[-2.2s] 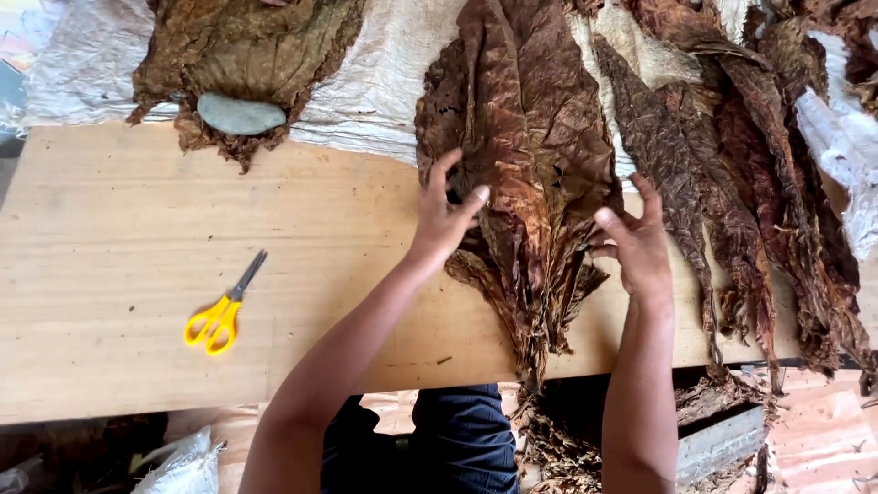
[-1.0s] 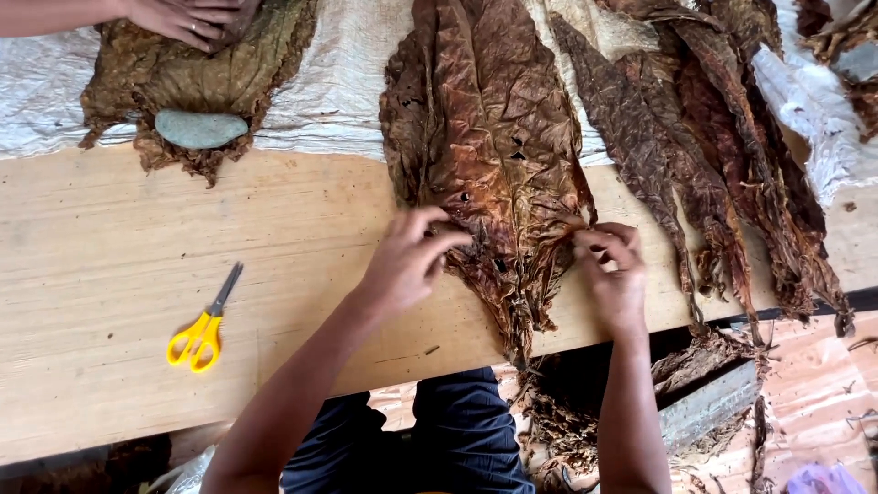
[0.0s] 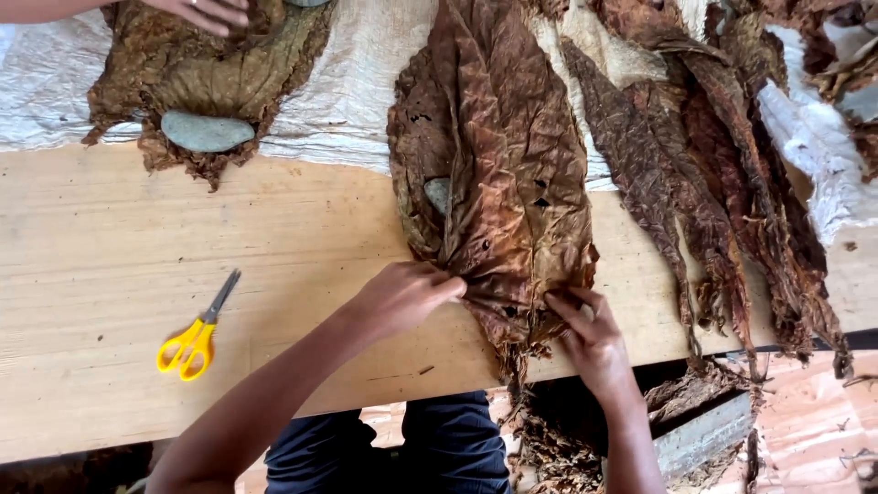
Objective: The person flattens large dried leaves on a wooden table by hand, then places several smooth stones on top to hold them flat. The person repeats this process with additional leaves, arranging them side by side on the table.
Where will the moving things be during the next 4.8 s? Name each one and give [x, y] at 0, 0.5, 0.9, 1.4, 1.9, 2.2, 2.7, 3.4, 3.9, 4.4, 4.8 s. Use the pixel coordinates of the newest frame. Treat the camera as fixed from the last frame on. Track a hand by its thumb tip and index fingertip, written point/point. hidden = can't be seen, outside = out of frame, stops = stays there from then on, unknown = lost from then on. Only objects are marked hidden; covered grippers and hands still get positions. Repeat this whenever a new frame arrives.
large dried brown leaf: [516, 185] [513, 177] [503, 168] [501, 163] [342, 211] [301, 116] [506, 181] [491, 179] [498, 178] [502, 174] [507, 167]
left hand: [439, 289]/[459, 289] [449, 208]/[434, 208] [435, 197]/[428, 196] [462, 200]/[463, 154] [389, 310]/[367, 233] [522, 223]/[521, 166] [478, 168]/[493, 145] [401, 182]/[408, 154] [420, 184]/[413, 153] [547, 220]/[529, 184] [534, 224]/[526, 188]
right hand: [554, 324]/[544, 294] [594, 291]/[581, 275] [486, 266]/[489, 215] [470, 334]/[508, 255] [515, 429]/[503, 385] [517, 373]/[522, 338] [549, 314]/[548, 289] [588, 246]/[585, 226] [590, 254]/[595, 233] [587, 215]/[591, 220] [611, 215]/[605, 222]

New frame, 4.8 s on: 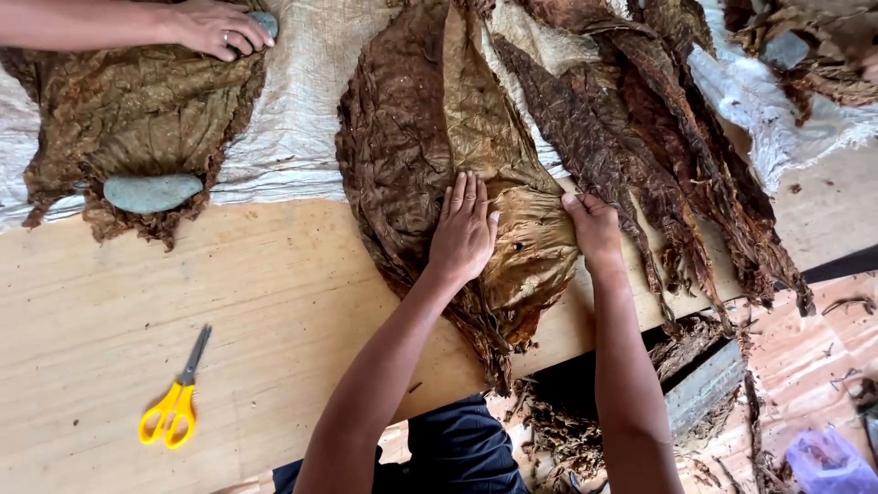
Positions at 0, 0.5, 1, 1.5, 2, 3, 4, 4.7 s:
large dried brown leaf: [460, 167] [463, 166] [453, 167] [453, 169] [450, 172] [452, 166] [446, 176] [444, 177]
smooth oval blue-grey stone: hidden hidden [591, 207] [541, 216] stops
angular speckled grey stone: hidden hidden hidden hidden hidden [403, 209] [415, 228] [420, 231]
left hand: [495, 218]/[481, 185] [491, 224]/[483, 187] [511, 220]/[495, 187] [531, 251]/[503, 189] [415, 171]/[419, 155] [484, 249]/[481, 224] [382, 255]/[372, 241] [351, 268]/[338, 246]
right hand: [567, 196]/[562, 204] [498, 232]/[515, 179] [621, 208]/[599, 166] [528, 236]/[558, 181] [527, 226]/[545, 186] [417, 240]/[413, 189] [419, 261]/[413, 210] [442, 351]/[418, 301]

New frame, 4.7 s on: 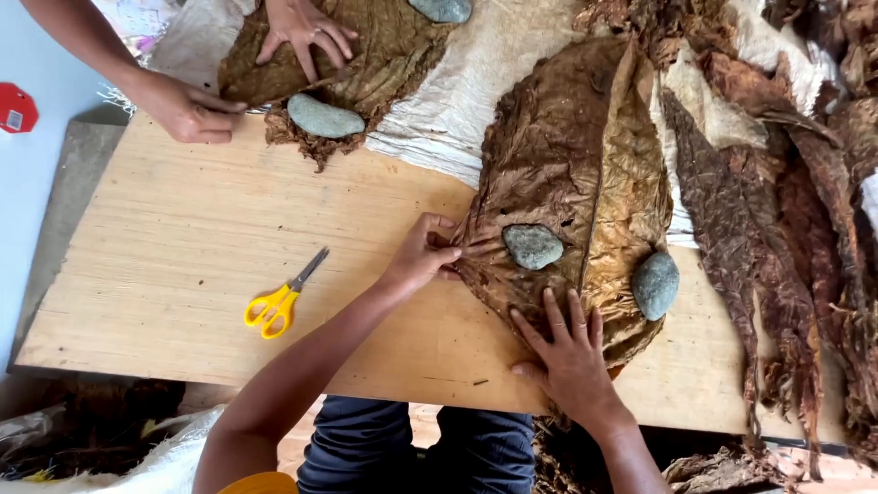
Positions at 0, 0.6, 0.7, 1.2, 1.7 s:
left hand: [460, 254]/[454, 229] [496, 192]/[491, 164] [474, 198]/[470, 174] [491, 171]/[467, 118] [624, 198]/[601, 153]
right hand: [513, 365]/[513, 309] [511, 367]/[514, 312] [511, 366]/[516, 310] [648, 272]/[628, 266] [661, 148]/[661, 156]

